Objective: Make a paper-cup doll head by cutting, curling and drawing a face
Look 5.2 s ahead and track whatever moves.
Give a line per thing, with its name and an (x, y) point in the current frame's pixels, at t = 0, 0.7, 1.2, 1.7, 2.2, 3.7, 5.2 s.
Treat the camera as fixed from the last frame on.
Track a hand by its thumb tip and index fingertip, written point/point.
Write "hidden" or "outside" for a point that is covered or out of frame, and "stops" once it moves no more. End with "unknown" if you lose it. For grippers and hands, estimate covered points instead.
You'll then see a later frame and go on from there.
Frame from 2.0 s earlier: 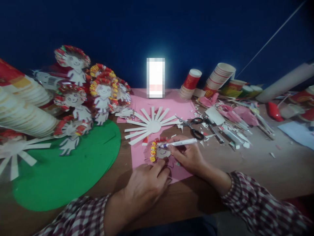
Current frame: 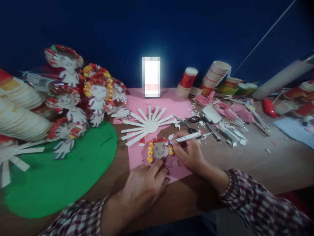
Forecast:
white marker pen: (184, 138) (184, 139) (186, 137) (185, 139) (182, 144) (178, 150) (179, 148)
right hand: (173, 140)/(174, 143) (173, 140)/(174, 143) (173, 139)/(174, 142) (173, 142)/(174, 144) (170, 147)/(169, 148) (166, 152)/(165, 152) (168, 150)/(167, 151)

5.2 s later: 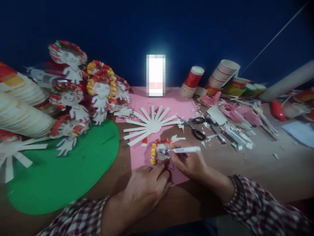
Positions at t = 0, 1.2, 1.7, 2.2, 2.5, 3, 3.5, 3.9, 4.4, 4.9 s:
white marker pen: (183, 150) (191, 151) (191, 151) (193, 150) (190, 149) (193, 149) (200, 142) (199, 139) (195, 145) (192, 148)
right hand: (171, 152)/(171, 152) (179, 152)/(178, 151) (178, 152)/(177, 150) (180, 151)/(179, 150) (179, 151)/(177, 151) (180, 150)/(179, 150) (185, 142)/(185, 144) (186, 139)/(185, 141) (180, 147)/(180, 148) (178, 152)/(178, 153)

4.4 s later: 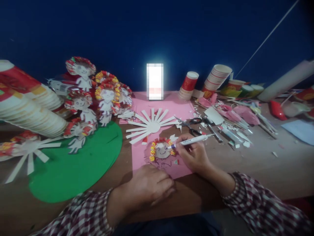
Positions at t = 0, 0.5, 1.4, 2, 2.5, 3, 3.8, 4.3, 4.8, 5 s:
white marker pen: (189, 142) (186, 145) (182, 148) (185, 145) (182, 144) stops
left hand: (173, 188)/(171, 185) (168, 177)/(166, 176) (166, 176)/(165, 172) stops
right hand: (176, 145)/(177, 145) (174, 148)/(174, 150) (172, 150)/(170, 149) (173, 148)/(170, 144) (172, 147)/(172, 148) (170, 149)/(169, 150) stops

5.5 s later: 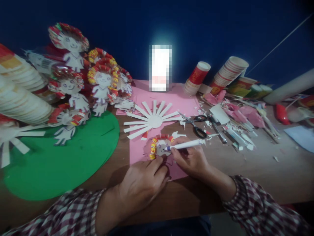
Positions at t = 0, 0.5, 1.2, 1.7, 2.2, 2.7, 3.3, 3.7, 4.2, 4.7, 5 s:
white marker pen: (185, 145) (185, 144) (200, 143) (191, 146) (188, 147) (186, 147) (202, 144) (202, 144) (201, 147) stops
left hand: (167, 177)/(165, 172) (167, 177)/(166, 171) (161, 168)/(167, 162) (154, 151)/(158, 139) (156, 154)/(159, 139) (155, 150)/(158, 138) (151, 148)/(157, 141) (151, 147)/(158, 140) (146, 144)/(145, 126) (146, 144)/(145, 127) (149, 145)/(150, 130)
right hand: (173, 149)/(172, 149) (174, 148)/(172, 149) (186, 141)/(184, 134) (180, 143)/(178, 134) (179, 145)/(176, 137) (176, 145)/(174, 136) (188, 142)/(183, 134) (187, 146)/(183, 146) (184, 144)/(180, 141) (183, 145)/(179, 141) (183, 143)/(181, 138)

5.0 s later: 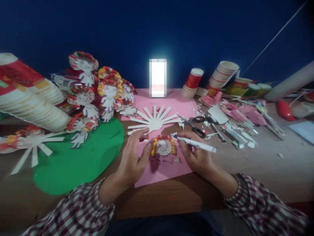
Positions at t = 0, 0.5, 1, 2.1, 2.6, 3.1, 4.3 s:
white marker pen: (195, 144) (188, 146) (184, 146) (186, 147) (191, 146) (189, 145) (268, 143)
paper-cup doll head with curled hair: (164, 146) (163, 146) (163, 148) (164, 151) (150, 156) (105, 136) (105, 135)
left hand: (150, 145)/(149, 131) (155, 150)/(153, 132) (156, 151)/(156, 135) (159, 149)/(155, 136) (142, 150)/(140, 137) (100, 129)/(98, 124) (151, 158)/(150, 154)
right hand: (180, 142)/(178, 137) (179, 140)/(176, 131) (174, 143)/(173, 133) (176, 144)/(174, 132) (179, 141)/(178, 131) (178, 140)/(177, 131) (257, 131)/(250, 128)

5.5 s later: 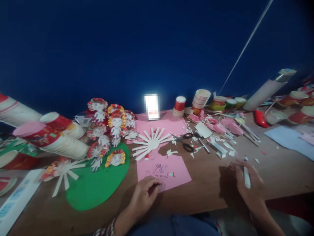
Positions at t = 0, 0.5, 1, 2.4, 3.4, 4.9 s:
white marker pen: (246, 176) (246, 176) (244, 175) hidden (178, 182) (186, 173)
left hand: (159, 185)/(162, 186) (159, 187)/(162, 186) (158, 186)/(162, 186) (159, 185)/(162, 185) (166, 175)/(164, 170) (162, 176)/(164, 175)
right hand: (237, 164)/(236, 160) (234, 167)/(233, 159) (234, 165)/(234, 161) (202, 134)/(200, 131) (168, 176)/(166, 172) (178, 171)/(178, 174)

